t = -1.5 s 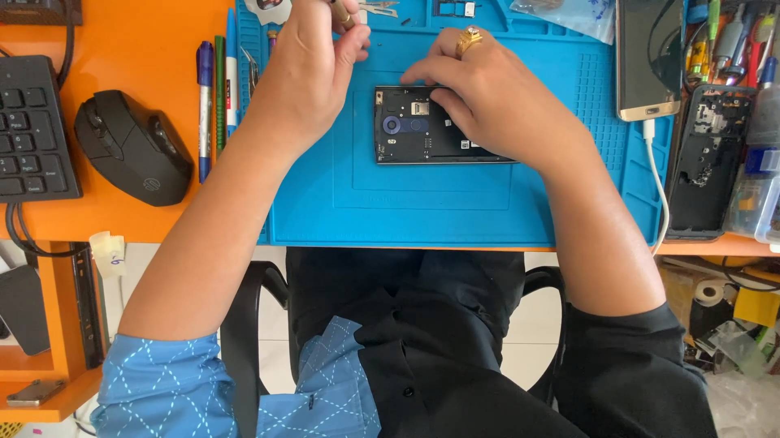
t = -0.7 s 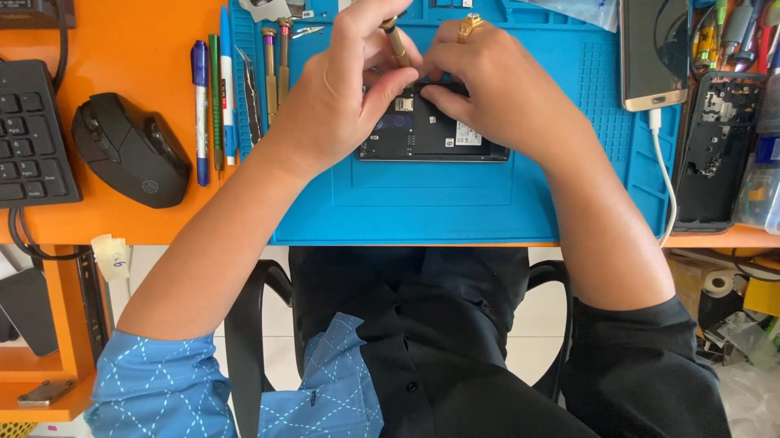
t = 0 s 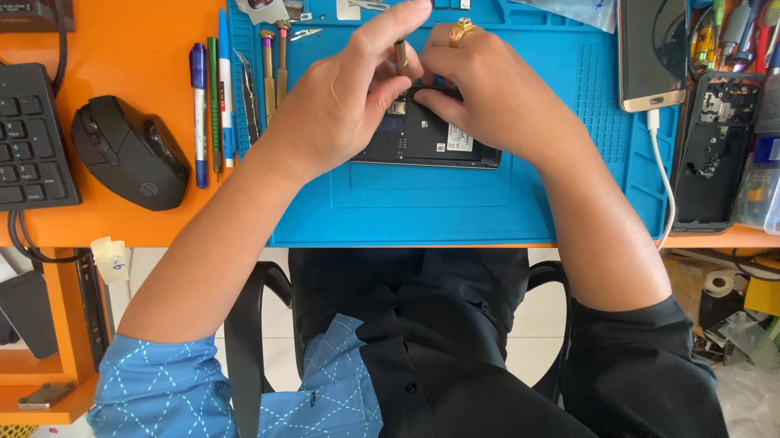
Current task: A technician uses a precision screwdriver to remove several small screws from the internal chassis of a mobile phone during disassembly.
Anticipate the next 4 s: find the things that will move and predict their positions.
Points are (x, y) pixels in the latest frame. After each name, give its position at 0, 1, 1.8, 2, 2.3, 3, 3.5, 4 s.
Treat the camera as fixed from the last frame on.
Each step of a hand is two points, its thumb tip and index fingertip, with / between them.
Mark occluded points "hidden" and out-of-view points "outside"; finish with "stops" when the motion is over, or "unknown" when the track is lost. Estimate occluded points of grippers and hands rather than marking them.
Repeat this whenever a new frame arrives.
bronze precision screwdriver: (401, 58) (420, 76) (411, 70) (408, 64) (411, 69) (332, 3) (355, 19) (368, 52)
left hand: (405, 85)/(412, 14) (418, 86)/(447, 41) (412, 81)/(435, 20) (414, 79)/(426, 19) (409, 82)/(428, 24) (350, 18)/outside (374, 52)/outside (384, 78)/(377, 7)
right hand: (423, 93)/(430, 86) (424, 90)/(429, 84) (421, 96)/(423, 91) (421, 96)/(417, 88) (426, 96)/(422, 89) (421, 96)/(409, 82) stops

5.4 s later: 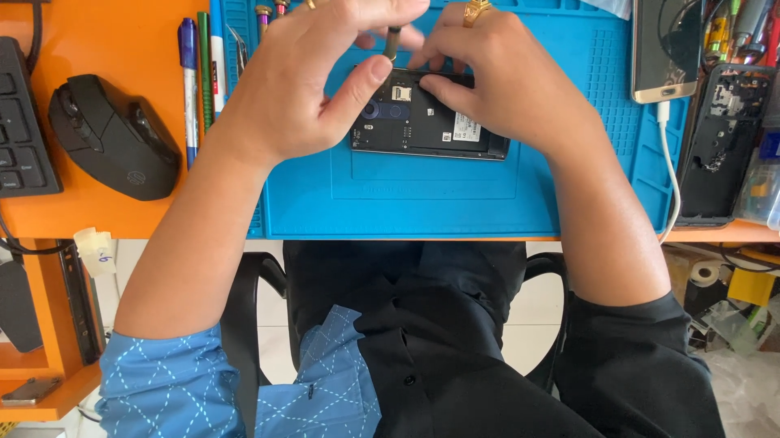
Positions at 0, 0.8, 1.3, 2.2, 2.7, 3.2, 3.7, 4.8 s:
black phone with exposed chassis: (431, 113) (429, 112) (430, 113) (431, 114) (433, 113) (433, 115) (433, 114) (449, 95)
bronze precision screwdriver: (392, 43) (389, 40) (373, 17) (392, 41) (420, 79) (421, 86) (422, 93) (367, 16)
left hand: (388, 59)/(415, 16) (386, 65)/outside (387, 45)/(364, 15) (410, 79)/outside (419, 100)/(449, 47) (441, 104)/(467, 73) (428, 102)/(456, 62) (384, 35)/(357, 12)
right hand: (425, 80)/(427, 70) (423, 79)/(429, 74) (426, 79)/(413, 67) (425, 80)/(424, 69) (440, 72)/(451, 75) (431, 67)/(423, 80) (434, 69)/(425, 73) (450, 58)/(441, 49)

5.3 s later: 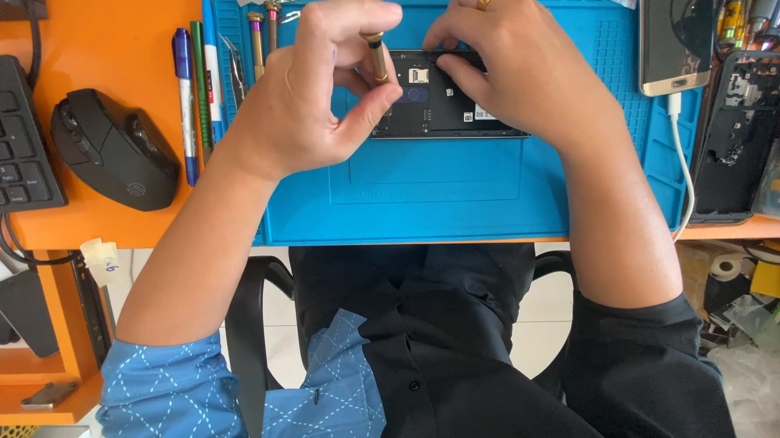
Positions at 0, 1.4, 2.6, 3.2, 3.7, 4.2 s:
bronze precision screwdriver: (379, 63) hidden (357, 21) (341, 20) (374, 63) (374, 71)
left hand: (396, 92)/(387, 20) (448, 127)/(457, 98) (358, 17)/outside (354, 25)/(336, 6) (388, 90)/(390, 28) (387, 94)/(390, 37)

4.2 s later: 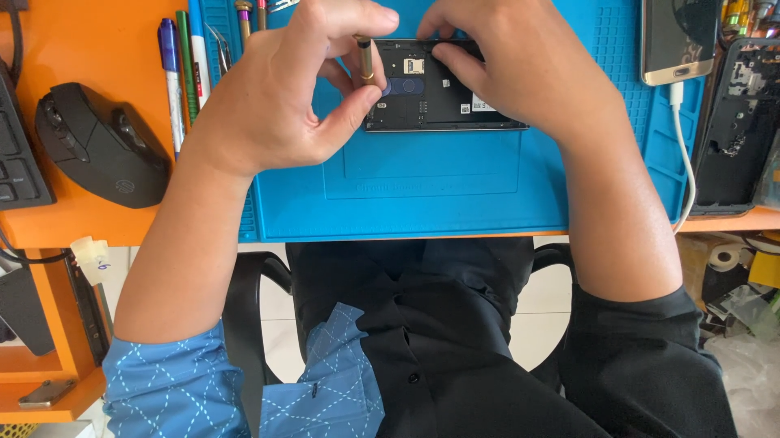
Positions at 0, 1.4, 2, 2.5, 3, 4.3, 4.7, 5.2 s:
black phone with exposed chassis: (446, 85) (445, 87) (444, 89) (485, 63) (446, 69) (446, 98) stops
bronze precision screwdriver: (367, 63) (385, 74) outside outside hidden (359, 15) (363, 15) (401, 26)
left hand: (381, 87)/(382, 27) (393, 93)/(416, 42) outside outside unknown
right hand: (447, 50)/(436, 43) (436, 43)/(435, 37) (400, 137)/(400, 33) (462, 29)/(469, 5) (496, 48)/outside (444, 61)/(457, 36) (420, 58)/(415, 50) (420, 58)/(414, 49)

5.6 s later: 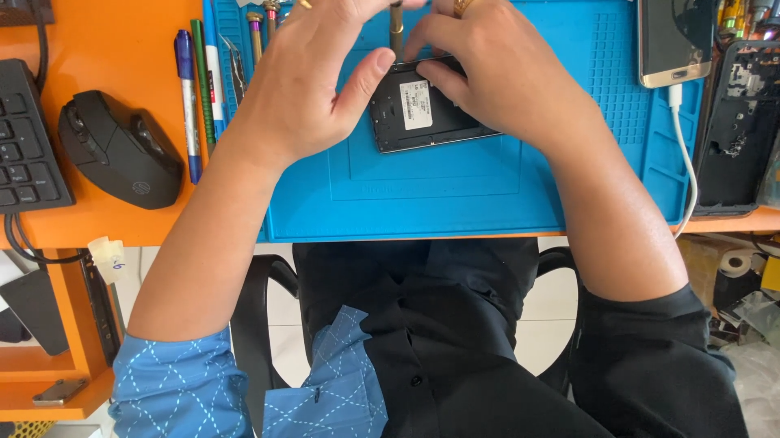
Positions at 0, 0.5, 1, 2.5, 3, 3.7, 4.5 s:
bronze precision screwdriver: (396, 27) (362, 14) hidden (368, 33) (369, 21) (357, 16) outside
left hand: (389, 50)/outside (365, 12)/outside (350, 10)/outside (382, 50)/outside (371, 43)/outside (370, 36)/(351, 5) (348, 14)/outside

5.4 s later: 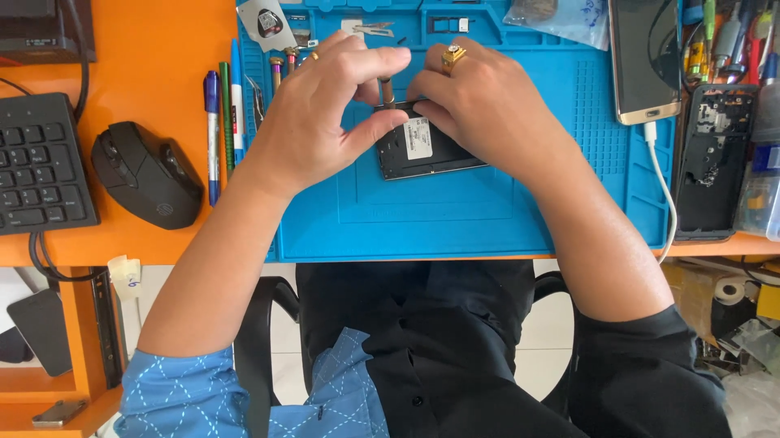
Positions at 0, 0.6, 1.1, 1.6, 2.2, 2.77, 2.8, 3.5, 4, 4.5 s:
bronze precision screwdriver: (386, 91) (398, 88) (380, 70) (326, 36) (348, 45) (367, 76) (367, 76) (375, 86) stops
left hand: (407, 115)/(402, 61) (400, 108)/(414, 58) (396, 96)/(381, 28) (352, 44)/(339, 23) (372, 66)/(340, 2) (389, 94)/(374, 45) (389, 93)/(374, 45) (395, 112)/(388, 57) stops

